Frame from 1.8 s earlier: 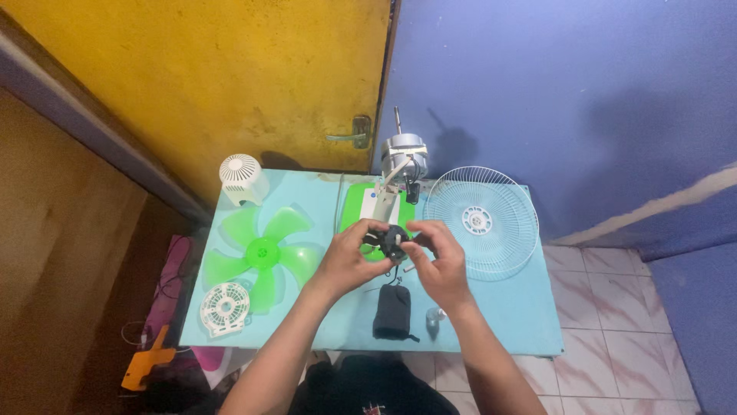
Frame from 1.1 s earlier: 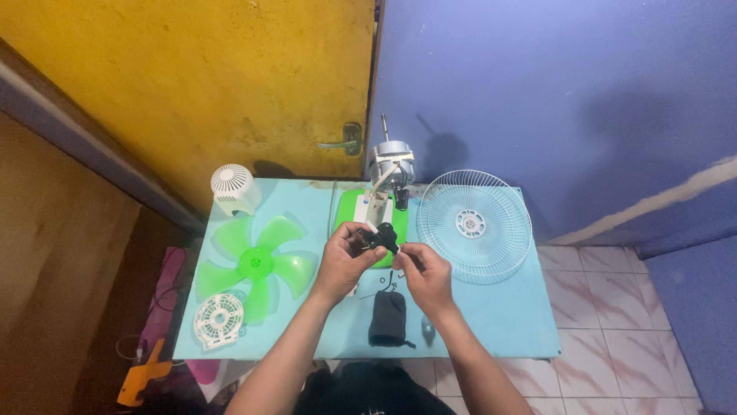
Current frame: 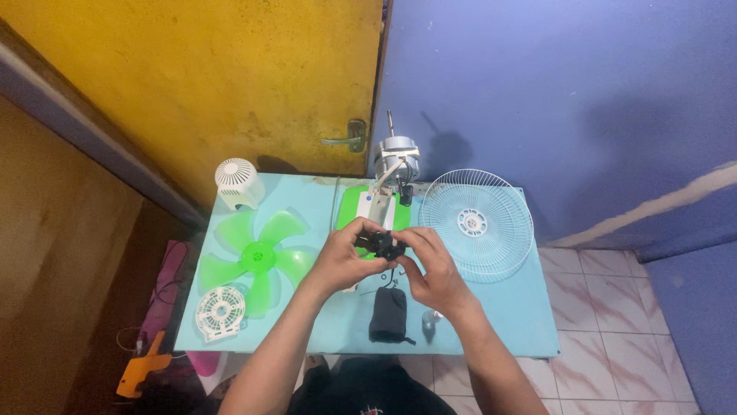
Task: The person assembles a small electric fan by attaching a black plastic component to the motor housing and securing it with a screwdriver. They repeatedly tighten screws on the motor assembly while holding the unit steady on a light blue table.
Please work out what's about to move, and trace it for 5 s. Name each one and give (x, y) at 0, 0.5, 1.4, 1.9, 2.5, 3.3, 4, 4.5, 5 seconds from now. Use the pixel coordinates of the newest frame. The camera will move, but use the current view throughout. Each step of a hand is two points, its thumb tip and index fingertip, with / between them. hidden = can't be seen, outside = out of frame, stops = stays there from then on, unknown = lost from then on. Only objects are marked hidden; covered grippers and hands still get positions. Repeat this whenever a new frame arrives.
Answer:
black plastic gearbox: (386, 246) (387, 240) (394, 237) (395, 239) (392, 237) (388, 240) (373, 245) (359, 239) (364, 235)
black cloth pouch: (388, 315) (388, 315) (388, 315) (388, 315) (388, 315) (388, 315) (382, 314) (385, 314) (410, 273)
small white plastic pin: hidden hidden hidden hidden hidden (406, 255) (404, 271) stops
left hand: (392, 264)/(382, 235) (386, 262)/(380, 229) (397, 258)/(385, 226) (397, 259)/(390, 221) (398, 258)/(386, 221) (385, 257)/(382, 228) (374, 259)/(371, 234) (357, 246)/(364, 230) (356, 230)/(367, 221)
right hand: (402, 259)/(394, 233) (410, 246)/(399, 243) (412, 259)/(408, 257) (414, 255)/(401, 259) (408, 255)/(402, 269) (403, 263)/(411, 254) (375, 301)/(395, 282) (386, 297)/(404, 285) (418, 260)/(430, 259)

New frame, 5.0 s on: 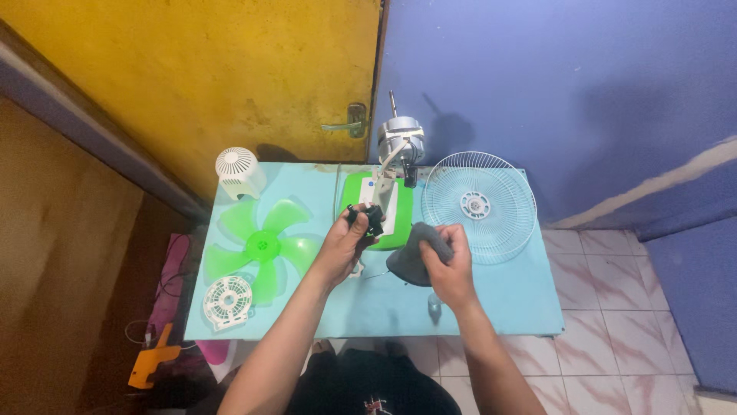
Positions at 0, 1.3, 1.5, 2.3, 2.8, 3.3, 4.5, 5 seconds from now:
black plastic gearbox: (368, 220) (387, 224) (388, 229) (394, 241) (386, 231) (381, 214) (397, 197) (400, 192)
black cloth pouch: (416, 256) (409, 249) (422, 242) (433, 241) (428, 241) (398, 285) (393, 282) (393, 282)
black wired capacitor: (410, 176) (410, 176) (410, 176) (410, 176) (410, 176) (410, 176) (434, 184) (458, 179)
left hand: (360, 215)/(370, 206) (381, 223)/(394, 212) (385, 227)/(388, 212) (407, 265)/(413, 220) (400, 247)/(396, 214) (395, 229)/(382, 193) (407, 216)/(390, 182) (413, 211)/(390, 182)
right hand: (423, 243)/(436, 241) (414, 253)/(403, 238) (423, 248)/(418, 229) (437, 241)/(424, 221) (430, 248)/(422, 229) (390, 272)/(395, 261) (423, 192)/(431, 171) (436, 183)/(445, 167)

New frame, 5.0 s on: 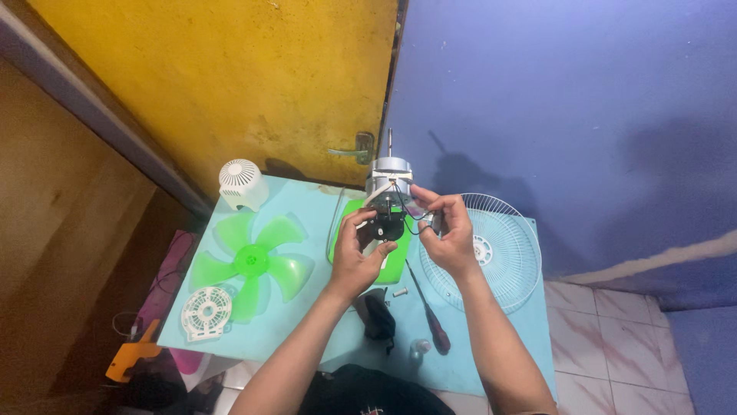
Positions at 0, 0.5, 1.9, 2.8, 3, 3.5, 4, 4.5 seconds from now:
black plastic gearbox: (383, 225) (378, 212) (377, 207) (377, 205) (378, 210) (382, 207) (379, 209) (376, 208)
black wired capacitor: (438, 222) (432, 222) (419, 226) (399, 223) (399, 223) (399, 223) (399, 223) hidden
small metal screw: hidden hidden hidden hidden hidden hidden (393, 260) (385, 204)
left hand: (394, 246)/(374, 213) (384, 234)/(362, 197) (380, 224)/(379, 171) (381, 225)/(379, 175) (382, 227)/(379, 175) (383, 230)/(382, 176) (380, 226)/(380, 178) (379, 224)/(379, 177)
right hand: (421, 222)/(431, 207) (417, 222)/(427, 209) (404, 226)/(418, 215) (402, 293)/(401, 287) (399, 302)/(396, 298) (392, 296)/(389, 294) (397, 261)/(402, 258) (387, 205)/(392, 201)

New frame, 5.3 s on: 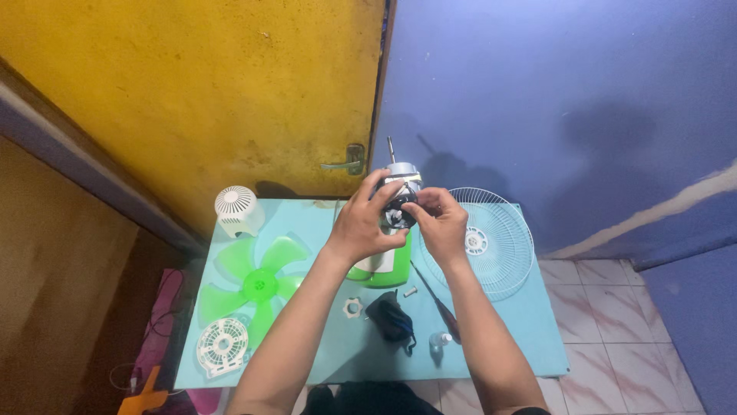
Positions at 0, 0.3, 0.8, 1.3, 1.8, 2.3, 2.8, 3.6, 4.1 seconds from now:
left hand: (404, 233)/(399, 184) (405, 229)/(401, 183) (409, 226)/(402, 181) (411, 222)/(401, 183) (409, 221)/(401, 182) stops

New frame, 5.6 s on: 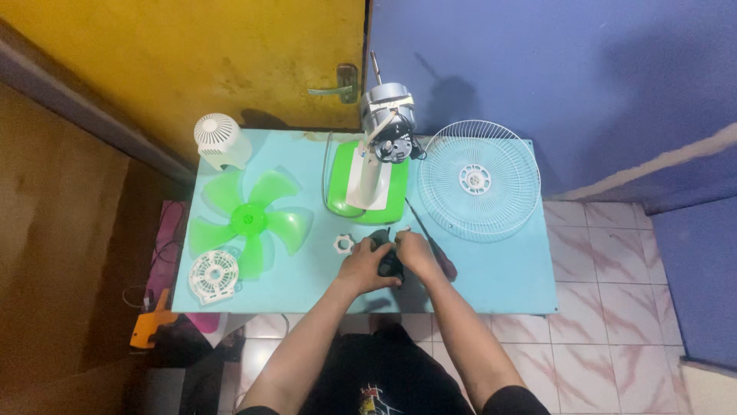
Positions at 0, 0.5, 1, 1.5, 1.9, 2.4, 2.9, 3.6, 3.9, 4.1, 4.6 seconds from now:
small metal screw: hidden hidden (420, 192) (428, 174) (425, 159) (404, 141) (402, 138) (405, 148) hidden hidden hidden
left hand: (394, 283)/(389, 247) (386, 283)/(383, 258) (396, 207)/(385, 192) (407, 175)/(389, 140) (412, 178)/(398, 116) (403, 173)/(402, 113) (395, 174)/(395, 119) (395, 175)/(393, 118) (397, 176)/(393, 116) (396, 177)/(394, 117) (390, 176)/(390, 116)
right hand: (401, 243)/(398, 243) (396, 243)/(400, 237) (422, 199)/(420, 194) (433, 182)/(431, 172) (439, 165)/(432, 160) (408, 143)/(409, 148) (407, 145)/(409, 142) (405, 152)/(411, 149) (420, 163)/(421, 154) (418, 186)/(417, 178) (413, 251)/(411, 245)

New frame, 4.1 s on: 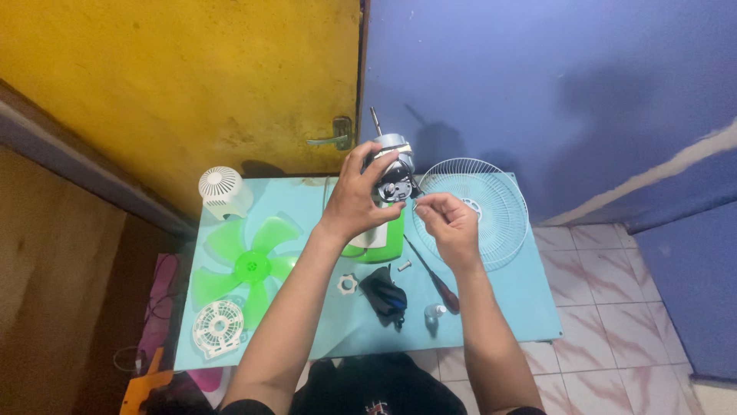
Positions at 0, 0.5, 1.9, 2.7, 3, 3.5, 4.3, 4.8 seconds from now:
red-handled screwdriver: (435, 279) (435, 279) (435, 279) (435, 279) (435, 279) (434, 271) (440, 255) (436, 255)
right hand: (418, 213)/(417, 206) (415, 278)/(412, 273) (397, 172)/(410, 169) (418, 174)/(422, 176) (439, 264)/(442, 262) (439, 285)/(444, 282) (448, 282)/(452, 258) (441, 294)/(459, 272)

